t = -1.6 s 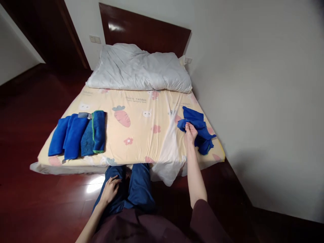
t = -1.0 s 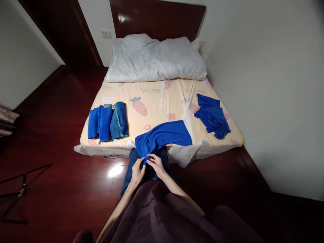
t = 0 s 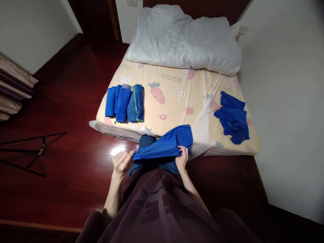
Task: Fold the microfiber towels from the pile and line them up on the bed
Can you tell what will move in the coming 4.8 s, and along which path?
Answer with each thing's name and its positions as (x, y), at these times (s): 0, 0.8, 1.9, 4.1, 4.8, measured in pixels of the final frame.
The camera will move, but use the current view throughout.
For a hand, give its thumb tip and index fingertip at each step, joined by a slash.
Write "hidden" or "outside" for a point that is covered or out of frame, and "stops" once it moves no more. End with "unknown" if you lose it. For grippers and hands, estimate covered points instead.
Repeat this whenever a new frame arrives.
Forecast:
blue microfiber towel: (165, 144) (150, 150) (180, 116) (185, 118) (184, 120)
left hand: (134, 156)/(135, 150) (105, 147)/(99, 145) (115, 93)/(114, 91) (148, 127)/(150, 126) (154, 128)/(156, 124)
right hand: (180, 154)/(178, 147) (185, 158)/(184, 159) (265, 111)/(265, 112) (221, 139)/(218, 138) (220, 139)/(217, 135)

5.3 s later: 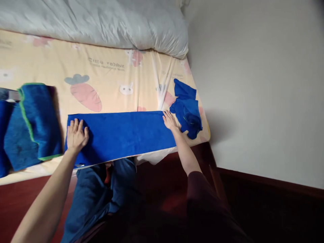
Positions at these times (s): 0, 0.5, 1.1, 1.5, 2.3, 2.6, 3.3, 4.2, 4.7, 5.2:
crumpled blue microfiber towels: (187, 109) (187, 109) (187, 109) (191, 104) (191, 109) stops
left hand: (88, 128)/(82, 120) (92, 125)/(83, 116) (94, 126)/(84, 115) (93, 125)/(84, 115) (94, 125)/(85, 115) (94, 124)/(82, 113) (86, 153)/(82, 141) (114, 188)/(115, 185) (124, 194)/(133, 183) (125, 192)/(130, 179)
right hand: (164, 116)/(164, 111) (172, 107)/(172, 105) (159, 113)/(161, 108) (178, 103)/(179, 100) (160, 118)/(164, 113) (165, 116)/(168, 111) (168, 134)/(170, 126) (126, 201)/(126, 184) (126, 200)/(127, 183) (133, 186)/(131, 178)

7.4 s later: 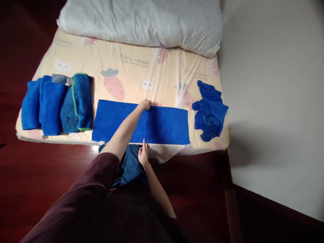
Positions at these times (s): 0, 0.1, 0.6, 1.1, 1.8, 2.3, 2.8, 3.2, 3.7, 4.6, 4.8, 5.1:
blue microfiber towel: (145, 124) (145, 124) (145, 124) (145, 124) (155, 116) (101, 139) (76, 140) (88, 136) (95, 159) (112, 142) (113, 105) (124, 118)
left hand: (149, 108)/(150, 105) (150, 107)/(149, 105) (151, 103)/(150, 100) (149, 99)/(151, 97) (87, 8)/(89, 4) unknown
right hand: (141, 148)/(144, 139) (141, 149)/(145, 139) (142, 149)/(144, 140) (141, 150)/(144, 142) (220, 133)/(218, 113) (225, 121)/(231, 101) (168, 126)/(183, 106) (182, 135)/(200, 112) (176, 159)/(186, 138) (158, 120)/(169, 112) (170, 111)/(177, 102) (148, 139)/(150, 136)

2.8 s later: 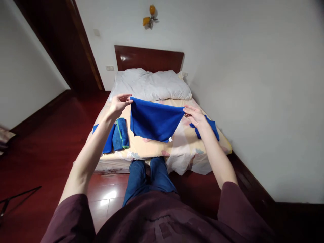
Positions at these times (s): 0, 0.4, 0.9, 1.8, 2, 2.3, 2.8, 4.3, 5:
blue microfiber towel: (155, 120) (158, 119) (161, 126) (157, 134) (159, 115) (155, 131) (154, 139) stops
left hand: (133, 102)/(131, 96) (137, 104)/(135, 99) (137, 113)/(137, 111) (138, 117)/(137, 117) (137, 111)/(137, 109) (137, 142)/(138, 140) (139, 151)/(138, 153) stops
right hand: (181, 109)/(184, 107) (186, 110)/(189, 107) (187, 120)/(189, 117) (176, 119)/(179, 117) (180, 114)/(181, 112) (171, 142)/(171, 142) (167, 151)/(169, 152) unknown

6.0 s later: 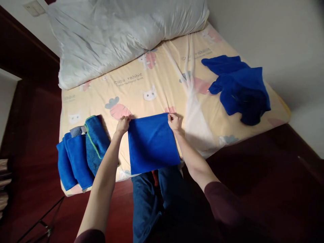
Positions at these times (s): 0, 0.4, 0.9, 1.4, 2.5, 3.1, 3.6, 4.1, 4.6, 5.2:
blue microfiber towel: (153, 143) (153, 143) (152, 142) (149, 132) (151, 142) (151, 142) (151, 143) (151, 146) (153, 149) (153, 149)
left hand: (129, 120)/(130, 120) (130, 118)/(131, 119) (131, 121)/(129, 122) (123, 112)/(122, 111) (144, 195)/(143, 185) (139, 190)/(138, 180) (137, 167)/(136, 159) (140, 165)/(140, 161) (140, 175)/(140, 166) (136, 172)/(139, 164)
right hand: (169, 114)/(168, 116) (166, 114)/(167, 117) (166, 114)/(167, 116) (162, 102)/(165, 104) (181, 200)/(176, 187) (184, 177)/(184, 168) (181, 161)/(181, 150) (176, 157)/(173, 151) (180, 164)/(178, 158) (182, 162)/(175, 156)

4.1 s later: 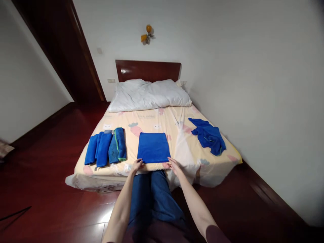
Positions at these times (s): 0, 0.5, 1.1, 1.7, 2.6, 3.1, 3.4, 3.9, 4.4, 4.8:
blue microfiber towel: (153, 148) (154, 150) (154, 150) (154, 150) (154, 149) (154, 149) (154, 149) (154, 149) (153, 150) (154, 155)
left hand: (143, 159)/(143, 158) (140, 167)/(141, 163) (138, 165)/(141, 160) (139, 161)/(139, 163) (138, 158)/(137, 159) (138, 159)/(137, 159) (138, 159)/(137, 157) (143, 165)/(146, 159) (142, 163)/(147, 158) (140, 169)/(145, 164)
right hand: (168, 159)/(166, 157) (170, 166)/(169, 163) (171, 164)/(167, 158) (169, 160)/(170, 162) (169, 155)/(171, 161) (169, 156)/(172, 161) (171, 158)/(172, 157) (164, 164)/(160, 158) (165, 163)/(162, 157) (170, 167)/(166, 163)

